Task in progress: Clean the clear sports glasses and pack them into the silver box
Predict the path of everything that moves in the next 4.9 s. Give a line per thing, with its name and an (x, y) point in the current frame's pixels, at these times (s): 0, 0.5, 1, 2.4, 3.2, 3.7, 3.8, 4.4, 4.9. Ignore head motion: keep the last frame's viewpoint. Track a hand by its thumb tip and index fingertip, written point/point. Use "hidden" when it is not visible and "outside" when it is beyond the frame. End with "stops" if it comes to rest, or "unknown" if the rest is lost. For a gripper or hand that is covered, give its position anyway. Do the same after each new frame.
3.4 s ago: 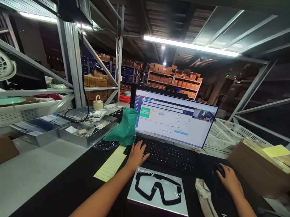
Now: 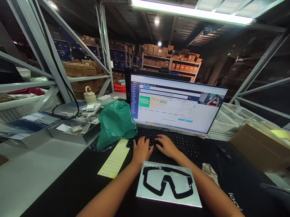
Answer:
left hand: (151, 146)/(149, 141) (140, 142)/(145, 143) (143, 143)/(146, 143) (148, 144)/(147, 141) (149, 145)/(148, 141) (149, 145)/(148, 141) (149, 145)/(148, 141) (149, 144)/(148, 141) (141, 144)/(146, 139)
right hand: (157, 146)/(154, 140) (159, 144)/(155, 141) (155, 144)/(152, 137) (161, 144)/(159, 138) (154, 146)/(153, 137) (158, 144)/(154, 138) (159, 146)/(155, 137) (172, 140)/(165, 142) (163, 145)/(157, 144)

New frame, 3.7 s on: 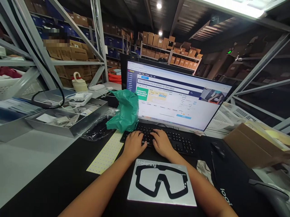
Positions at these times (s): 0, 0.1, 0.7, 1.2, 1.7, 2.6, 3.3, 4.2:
left hand: (144, 140)/(144, 136) (144, 140)/(143, 136) (144, 139)/(144, 136) (135, 139)/(141, 134) (133, 138)/(141, 138) (140, 138)/(144, 135) (141, 139)/(145, 136) (179, 214)/(187, 164)
right hand: (154, 140)/(150, 133) (155, 142)/(150, 132) (168, 137)/(161, 137) (159, 141)/(153, 140) (156, 139)/(152, 136) (148, 143)/(147, 132) (151, 144)/(151, 129) (215, 149)/(215, 142)

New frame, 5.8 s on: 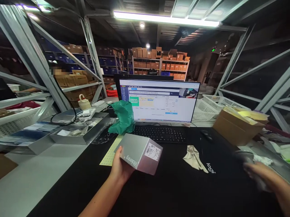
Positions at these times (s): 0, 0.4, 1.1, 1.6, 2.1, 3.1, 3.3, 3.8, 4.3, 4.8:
silver glasses box sleeve: (140, 154) (141, 156) (137, 161) (166, 172) (160, 167) stops
gray barcode scanner: (251, 166) (194, 181) (235, 173) (252, 170) stops
black computer mouse: (207, 135) (207, 135) (207, 135) (213, 137) (207, 134) stops
left hand: (124, 147)/(131, 145) (127, 149)/(133, 148) (126, 141)/(123, 135) (179, 194)/(192, 172) (153, 143)/(151, 134) (143, 139)/(141, 137) (143, 139)/(141, 137) (140, 139)/(140, 136) stops
right hand: (239, 157)/(246, 165) (201, 205)/(190, 191) unknown

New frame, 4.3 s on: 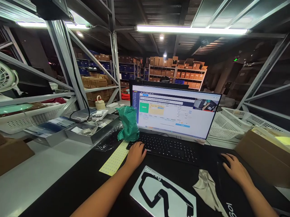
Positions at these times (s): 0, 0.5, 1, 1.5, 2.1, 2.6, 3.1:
black computer mouse: (225, 160) (226, 159) (228, 157) (230, 158) (230, 158) (231, 158) (238, 159)
left hand: (145, 149)/(144, 145) (145, 149)/(144, 145) (145, 148)/(145, 145) (146, 148)/(145, 144) (145, 148)/(145, 145) (146, 148)/(145, 145) (141, 158)/(141, 154)

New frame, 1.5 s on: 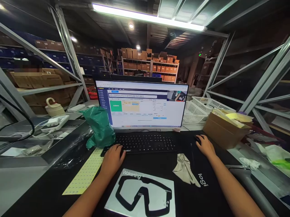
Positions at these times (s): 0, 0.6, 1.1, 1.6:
left hand: (124, 150)/(123, 146) (124, 150)/(123, 147) (124, 150)/(123, 147) (118, 163)/(118, 158)

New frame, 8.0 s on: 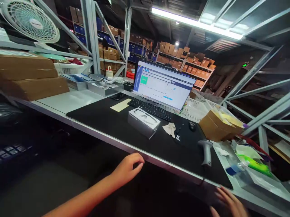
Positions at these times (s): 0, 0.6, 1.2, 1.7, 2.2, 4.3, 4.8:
silver glasses box sleeve: (144, 122) (143, 124) (132, 121) (133, 121) (122, 124) (98, 96) (97, 96)
silver inner box tray: hidden hidden hidden hidden (134, 103) (126, 103) (139, 114)
left hand: (142, 162)/(144, 164) (121, 135)/(115, 116) (123, 127)/(122, 103) (122, 125)/(123, 104) (103, 127)/(107, 113) (99, 104)/(105, 89) (139, 121)/(138, 122)

